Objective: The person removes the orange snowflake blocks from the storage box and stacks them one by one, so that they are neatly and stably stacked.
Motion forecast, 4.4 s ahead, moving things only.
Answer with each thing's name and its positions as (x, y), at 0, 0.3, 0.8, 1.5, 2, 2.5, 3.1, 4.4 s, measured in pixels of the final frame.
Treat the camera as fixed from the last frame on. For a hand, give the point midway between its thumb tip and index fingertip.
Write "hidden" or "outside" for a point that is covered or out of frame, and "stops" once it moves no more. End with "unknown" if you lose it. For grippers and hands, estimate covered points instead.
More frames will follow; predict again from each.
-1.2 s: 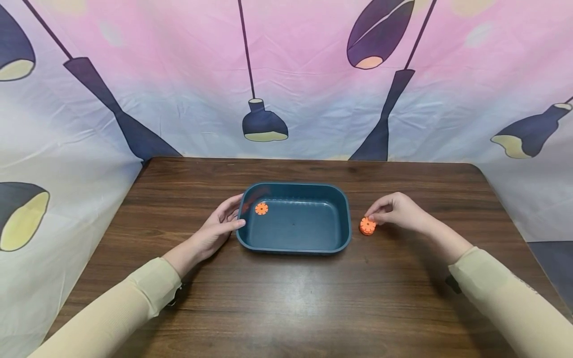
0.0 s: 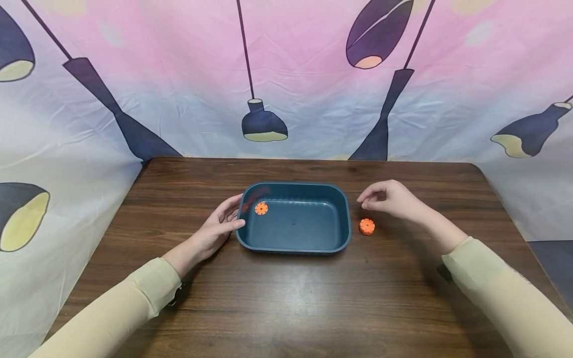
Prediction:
right hand: (355, 205) (345, 196) (318, 197) (282, 204) (266, 209) (259, 212) (255, 211) (253, 216)

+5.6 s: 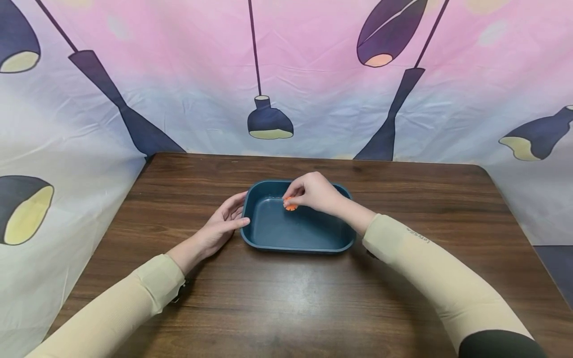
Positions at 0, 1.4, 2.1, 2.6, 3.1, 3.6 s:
orange snowflake block: (291, 205) (376, 213) (374, 223) stops
right hand: (277, 203) (367, 208) (366, 219) (366, 220) (367, 221) (372, 218)

